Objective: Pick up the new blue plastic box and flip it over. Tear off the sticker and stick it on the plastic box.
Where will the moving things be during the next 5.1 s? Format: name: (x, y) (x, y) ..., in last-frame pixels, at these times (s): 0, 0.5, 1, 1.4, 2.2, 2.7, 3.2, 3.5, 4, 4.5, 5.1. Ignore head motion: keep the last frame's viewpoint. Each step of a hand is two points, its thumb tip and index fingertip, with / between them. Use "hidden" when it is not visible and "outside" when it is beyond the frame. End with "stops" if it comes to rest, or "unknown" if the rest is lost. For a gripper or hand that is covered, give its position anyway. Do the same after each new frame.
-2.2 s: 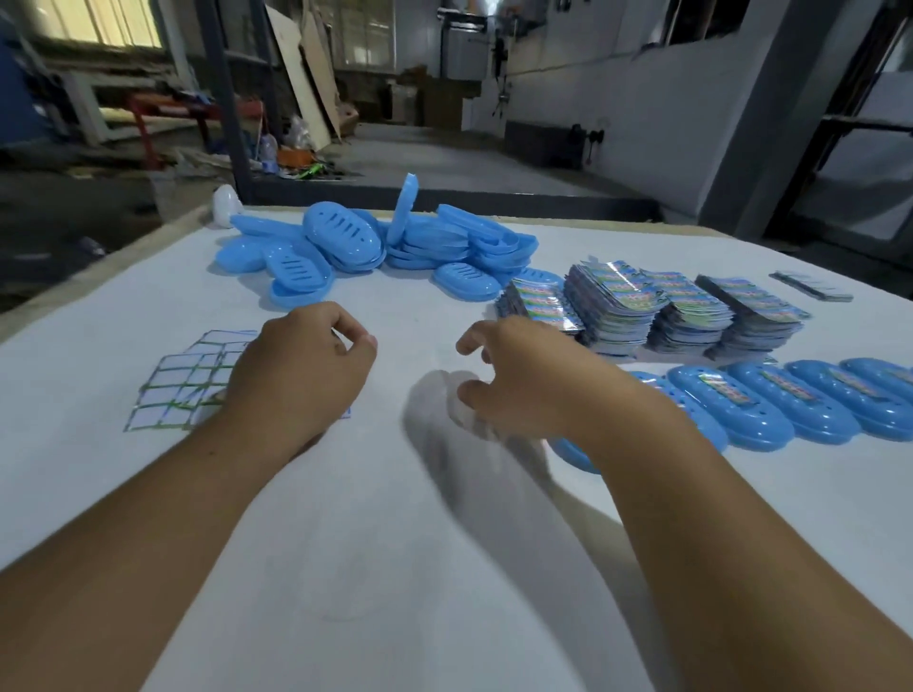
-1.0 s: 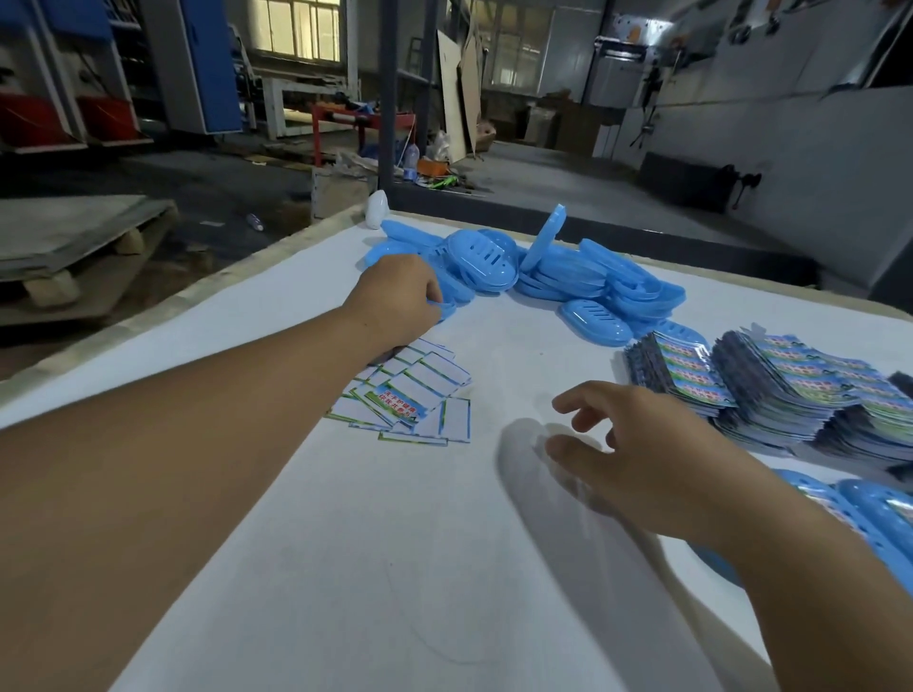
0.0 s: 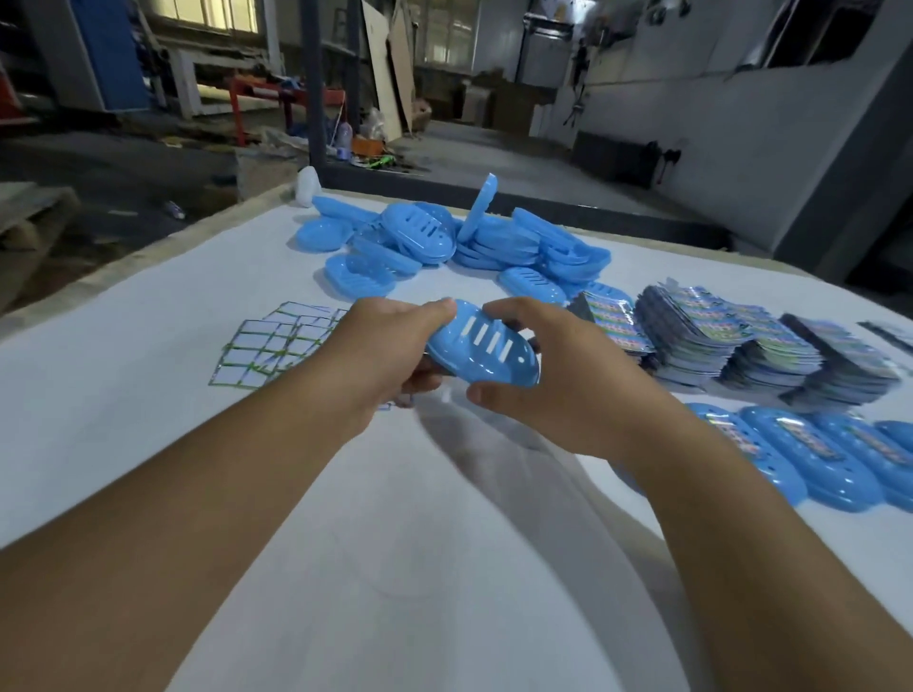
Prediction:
blue plastic soap box: (482, 347) (480, 389) stops
mostly empty sticker sheet: (348, 344) (348, 344) (367, 347) (350, 350) (471, 294) (474, 298) (465, 285) (473, 292) (453, 313) (417, 333) (353, 362)
colorful sticker: hidden hidden hidden hidden (480, 336) (485, 337) (477, 331) (482, 336) (493, 331) (516, 328) (499, 331)
left hand: (451, 299)/(456, 329) (375, 333)/(345, 325) (401, 356)/(353, 331) (386, 317)/(364, 326) (445, 316)/(450, 349) (457, 319)/(460, 343) (468, 318)/(475, 334) (471, 322)/(476, 339) (429, 320)/(423, 355) (392, 329)/(372, 349) (326, 342)/(289, 337)
right hand: (469, 393)/(481, 307) (484, 424)/(481, 339) (474, 398)/(486, 320) (472, 369)/(485, 313) (522, 326)/(524, 318) (524, 327)/(526, 318) (470, 320)/(481, 347) (489, 329)/(487, 350) (513, 321)/(509, 343) (542, 320)/(532, 344) (520, 318)/(511, 332)

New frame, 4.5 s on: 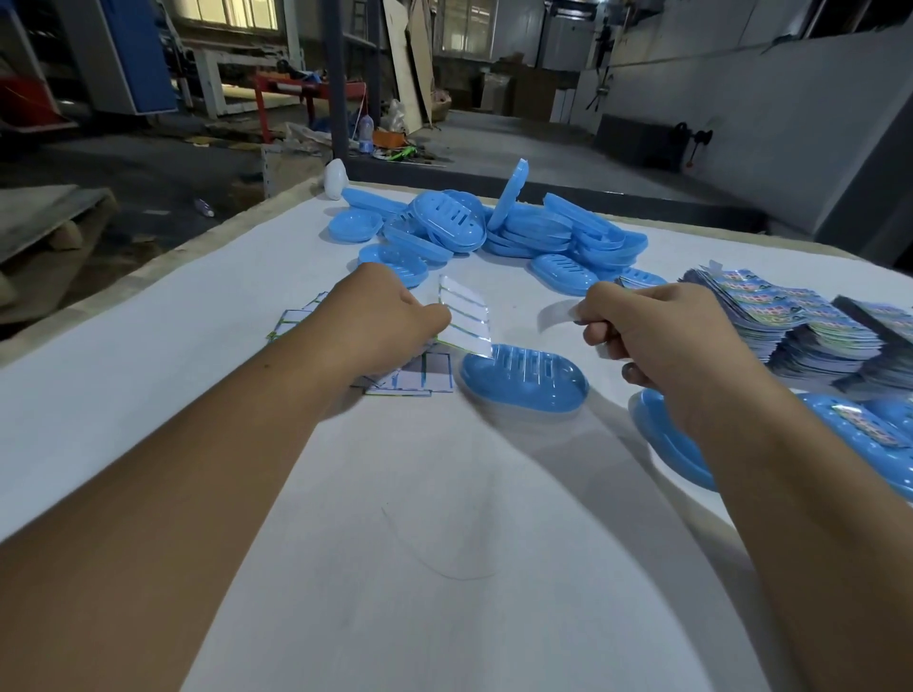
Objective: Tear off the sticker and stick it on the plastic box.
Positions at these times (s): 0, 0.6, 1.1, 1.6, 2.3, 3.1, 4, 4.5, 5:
mostly empty sticker sheet: (464, 317) (397, 348) (363, 332) stops
colorful sticker: (558, 312) (541, 315) (524, 329) (516, 315) (525, 336) (519, 358) (524, 365) (523, 361) (545, 379)
left hand: (430, 316)/(411, 336) (365, 330)/(330, 325) (526, 308)/(518, 331) (519, 286)/(504, 302) (512, 311)/(496, 331) (500, 339)/(476, 356) (520, 346)/(488, 354) (510, 330)/(477, 330) (494, 320)/(476, 325)
right hand: (583, 305)/(573, 329) (561, 303)/(552, 316) (532, 323)/(541, 344) (526, 297)/(515, 321) (538, 312)/(563, 348) (531, 347)/(556, 373) (525, 349)/(563, 382) (527, 331)/(561, 343) (496, 396)/(515, 344)

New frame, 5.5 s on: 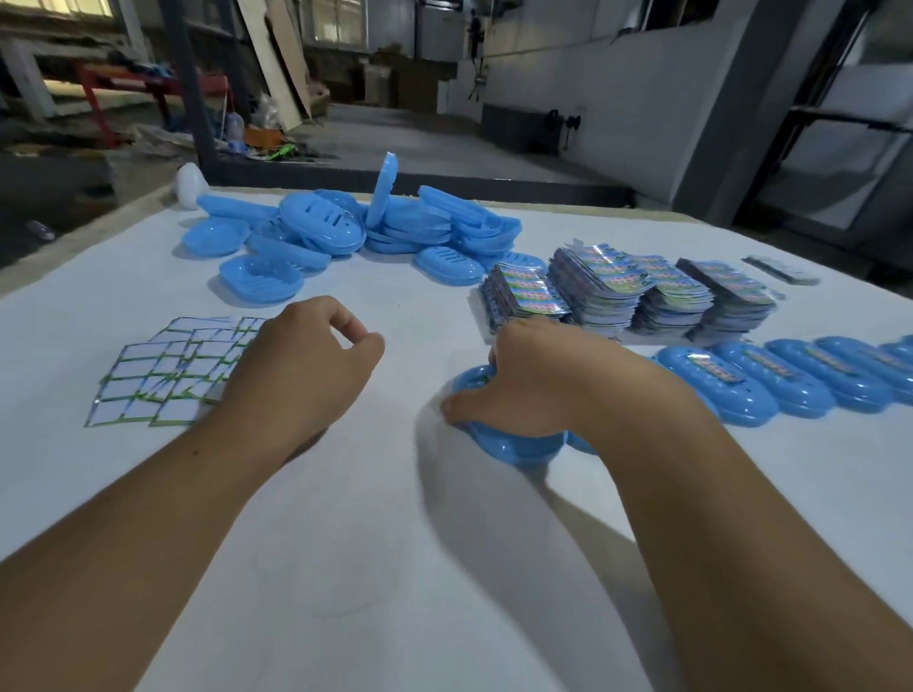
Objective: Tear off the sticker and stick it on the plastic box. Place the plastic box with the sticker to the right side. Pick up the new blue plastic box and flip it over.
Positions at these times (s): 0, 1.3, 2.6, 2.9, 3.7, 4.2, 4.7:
blue plastic soap box: (506, 422) (580, 360) stops
blue plastic soap box: (261, 280) (269, 268) (377, 309) (386, 351) (382, 346) (333, 353) (333, 353)
colorful printed sticker sheet: (529, 290) (529, 290) (529, 290) (529, 290) (531, 282) (376, 325) (405, 321)
left hand: (377, 331)/(359, 345) (303, 292)/(270, 277) (351, 304)/(339, 300) (401, 381)/(401, 335) (417, 375)/(406, 342) (352, 290)/(362, 341) (373, 310)/(386, 319)
right hand: (445, 401)/(510, 393) (412, 367)/(411, 342) (409, 351)/(420, 292) (404, 387)/(413, 335) (566, 297)/(565, 329) (404, 325)/(390, 320) (430, 275)/(460, 264)

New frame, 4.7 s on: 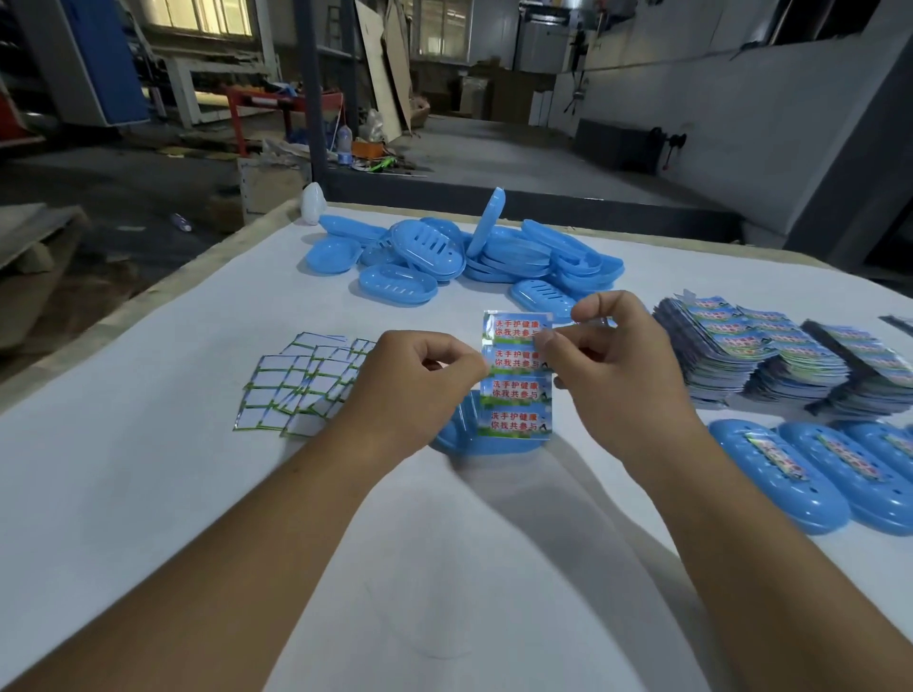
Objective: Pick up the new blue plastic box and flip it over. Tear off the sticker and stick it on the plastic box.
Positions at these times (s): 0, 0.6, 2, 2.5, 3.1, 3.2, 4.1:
colorful printed sticker sheet: (515, 374) (520, 394) (367, 407) (337, 394) stops
colorful sticker: (516, 328) (514, 347) (508, 352) (514, 371) (517, 371) (515, 371) (494, 386)
colorful sticker: (515, 360) (514, 377) (377, 397) (367, 395) (354, 393) (354, 393) hidden
left hand: (481, 354)/(493, 365) (491, 340)/(494, 356) (354, 331)/(330, 348) (507, 362)/(498, 375) (503, 378)/(508, 394) (502, 375)/(504, 395) (483, 364)/(463, 395)
right hand: (540, 326)/(572, 320) (517, 350)/(534, 358) (531, 350)/(534, 374) (527, 367)/(537, 391) (516, 375)/(528, 399) (510, 372)/(520, 393) (508, 370)/(535, 404)

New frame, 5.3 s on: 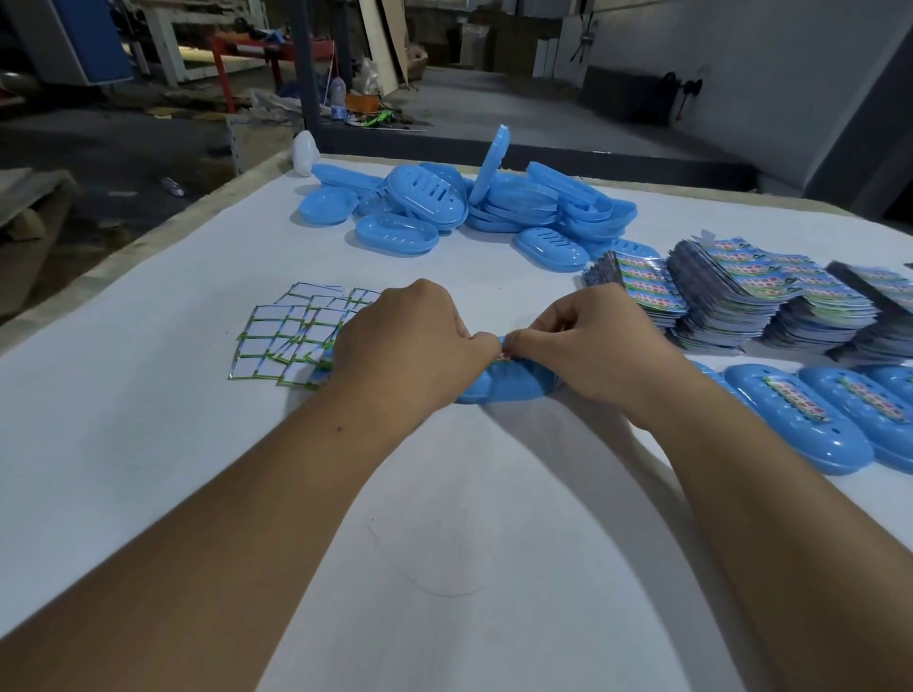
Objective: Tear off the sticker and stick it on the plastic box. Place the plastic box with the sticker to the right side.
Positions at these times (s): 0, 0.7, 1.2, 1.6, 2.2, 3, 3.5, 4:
blue plastic soap box: (506, 378) (508, 377) (484, 367) (581, 410) (684, 427) hidden hidden (668, 454)
blue plastic soap box: (397, 234) (397, 234) (397, 234) (397, 234) (397, 234) (397, 234) (405, 230) (484, 307)
colorful sticker: (504, 351) (501, 349) (492, 355) (564, 379) hidden hidden hidden hidden
left hand: (481, 336)/(449, 360) (492, 319)/(450, 307) (466, 274)/(440, 296) (470, 286)/(447, 296) (471, 298)/(451, 313) (424, 247)/(424, 242) (394, 234)/(398, 231) (458, 238)/(486, 253)
right hand: (503, 339)/(525, 359) (499, 338)/(543, 344) (473, 399)/(459, 323) (508, 391)/(566, 366) (613, 381)/(614, 346) (512, 358)/(514, 334) (508, 360)/(507, 338) (501, 344)/(515, 223)

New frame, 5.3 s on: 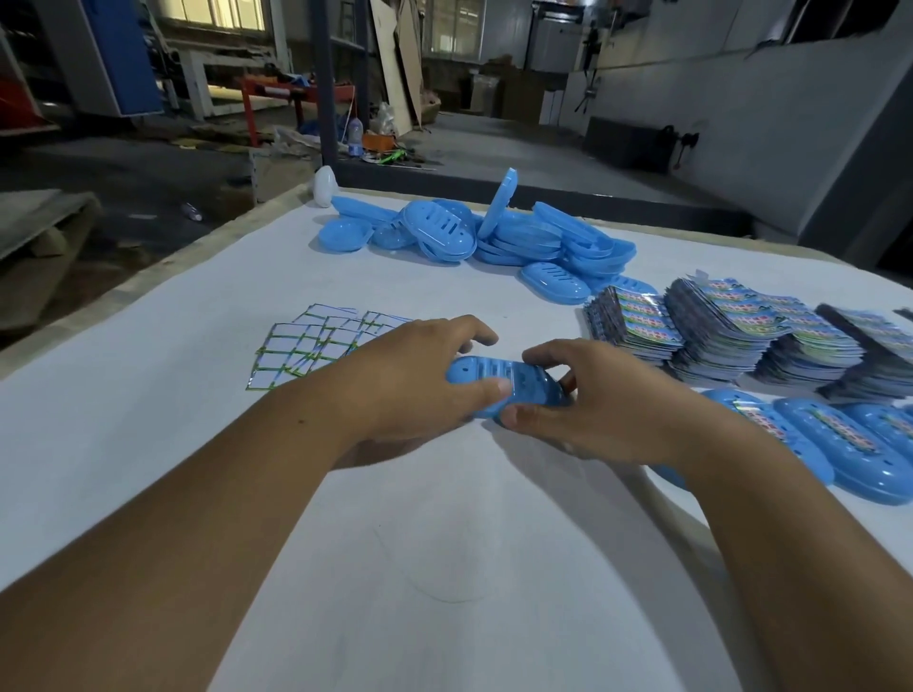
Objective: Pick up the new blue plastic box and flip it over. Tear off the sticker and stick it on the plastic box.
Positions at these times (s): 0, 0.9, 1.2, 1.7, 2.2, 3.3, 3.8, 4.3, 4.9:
colorful printed sticker sheet: hidden (373, 362) (391, 337) (498, 324) (516, 336) (471, 347) (443, 344) (392, 367) hidden
colorful sticker: hidden hidden (405, 322) (500, 306) (513, 319) (506, 333) (512, 337) (519, 332) (523, 343)
left hand: (509, 377)/(498, 338) (340, 332)/(343, 299) (392, 295)/(395, 267) (472, 292)/(469, 283) (487, 305)/(479, 276) (439, 313)/(443, 280) (414, 307)/(415, 278) (367, 325)/(359, 296) (518, 325)/(514, 340)
right hand: (500, 410)/(519, 356) (507, 368)/(524, 322) (506, 353)/(516, 316) (529, 305)/(527, 317) (534, 302)/(544, 307) (529, 326)/(528, 354) (539, 325)/(533, 352) (538, 326)/(536, 348) (536, 337)/(549, 359)

